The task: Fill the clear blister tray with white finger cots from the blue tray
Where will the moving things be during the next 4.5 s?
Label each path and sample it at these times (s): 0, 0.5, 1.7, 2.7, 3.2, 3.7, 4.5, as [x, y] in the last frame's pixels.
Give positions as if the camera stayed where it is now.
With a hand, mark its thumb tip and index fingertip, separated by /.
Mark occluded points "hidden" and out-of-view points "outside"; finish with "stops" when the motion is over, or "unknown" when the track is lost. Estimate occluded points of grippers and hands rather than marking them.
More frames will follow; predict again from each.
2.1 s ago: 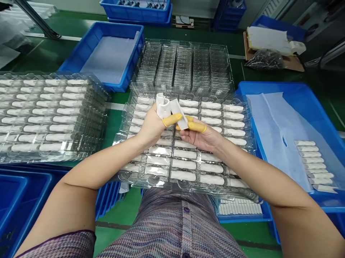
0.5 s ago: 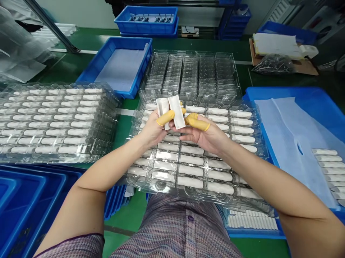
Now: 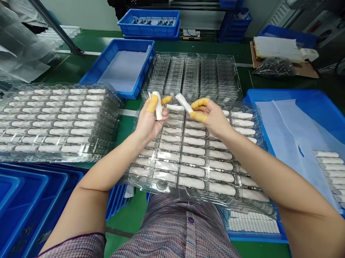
bunch of white finger cots: [157, 105] [160, 109] [164, 111] [157, 112] [163, 118] [180, 116] [167, 130]
white finger cot: [184, 104] [175, 110] hidden [172, 115] [172, 115] hidden hidden
white finger cot: hidden hidden [177, 112] [174, 119] hidden hidden hidden
left hand: [162, 90]/[163, 99] [159, 93]/[160, 97] [177, 109]/[175, 101] [152, 91]/[157, 93] [168, 101]/[164, 97] [174, 109]/[172, 105] [166, 113]/[168, 100]
right hand: [187, 116]/[190, 110] [182, 114]/[177, 109] [176, 122]/[183, 120] [180, 123]/[178, 117] [164, 131]/[166, 127] [170, 128]/[180, 123] [170, 135]/[170, 133]

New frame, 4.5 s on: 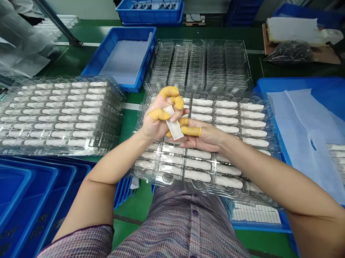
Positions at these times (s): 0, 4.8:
right hand: [177, 128]/[176, 126] [338, 178]/outside

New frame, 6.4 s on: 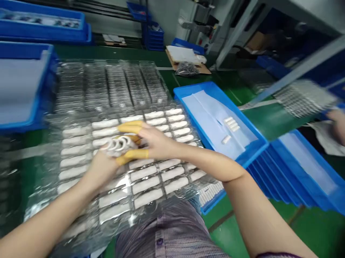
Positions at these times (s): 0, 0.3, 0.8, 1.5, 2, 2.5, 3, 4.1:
bunch of white finger cots: [119, 145] [122, 147] [124, 150] [137, 140] [141, 141] [115, 145] [112, 149] [93, 140]
white finger cot: hidden hidden hidden hidden hidden hidden [130, 147] [127, 135]
left hand: [144, 152]/[137, 143] [134, 147]/[132, 137] [134, 150]/[131, 142] [144, 161]/[131, 122] [124, 141]/[129, 122] [131, 144]/[133, 136] [130, 142]/[128, 135] [125, 138]/[114, 136]
right hand: [125, 157]/[112, 139] [129, 149]/[114, 138] [130, 151]/[113, 144] [123, 119]/[132, 133] unknown

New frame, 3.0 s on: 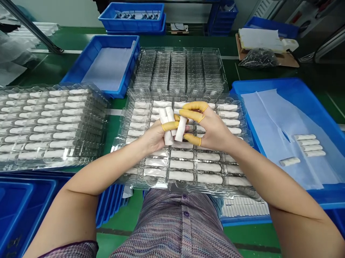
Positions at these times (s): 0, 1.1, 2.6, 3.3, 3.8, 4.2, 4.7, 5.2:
bunch of white finger cots: [168, 125] [160, 113] [99, 93] [107, 99] [105, 105] [102, 104] [96, 106] [102, 106]
white finger cot: [181, 128] [181, 117] [144, 97] [139, 102] [137, 101] [134, 101] [131, 101] [131, 101]
white finger cot: hidden hidden hidden hidden [120, 99] [121, 106] [135, 108] [137, 109]
left hand: [184, 124]/[181, 118] [185, 118]/[173, 115] [90, 77]/[99, 78] [110, 89]/[111, 91] [116, 97]/[116, 89] [117, 95]/[119, 92] [89, 90]/[93, 98] [102, 89]/[104, 96]
right hand: [183, 136]/[176, 112] [178, 132]/[187, 128] [154, 104]/[151, 97] [145, 100]/[143, 102] [126, 110]/[137, 106] [126, 111]/[130, 110] [144, 111]/[141, 104] [145, 108]/[140, 109]

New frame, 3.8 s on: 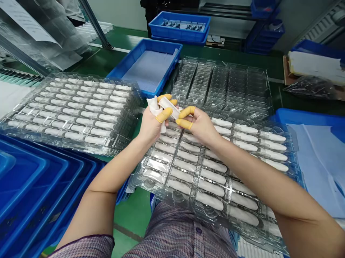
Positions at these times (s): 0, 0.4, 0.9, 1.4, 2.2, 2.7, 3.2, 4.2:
bunch of white finger cots: [156, 111] [155, 109] [143, 108] [150, 109] [154, 111] [149, 109] [158, 108] [167, 118]
white finger cot: [170, 108] [170, 115] [172, 116] [172, 116] hidden hidden hidden hidden
white finger cot: hidden hidden hidden hidden [169, 114] [174, 111] [170, 123] hidden
left hand: [173, 107]/[168, 96] [175, 106]/[170, 100] [143, 93]/[144, 100] [156, 95]/[153, 101] [169, 104]/[170, 100] [148, 92]/[154, 99] [154, 103]/[155, 104] [163, 113]/[168, 98]
right hand: [173, 120]/[182, 117] [172, 120]/[174, 120] [180, 120]/[178, 112] [180, 117]/[175, 117] [173, 118]/[178, 121] [177, 122]/[181, 115] [175, 122]/[169, 122] [174, 124]/[180, 121]

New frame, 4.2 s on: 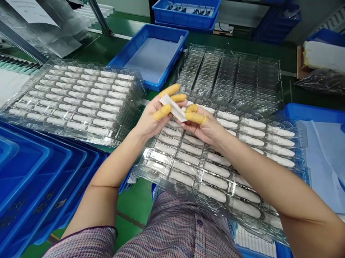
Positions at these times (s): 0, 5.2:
right hand: [180, 115]/[186, 113] [336, 171]/outside

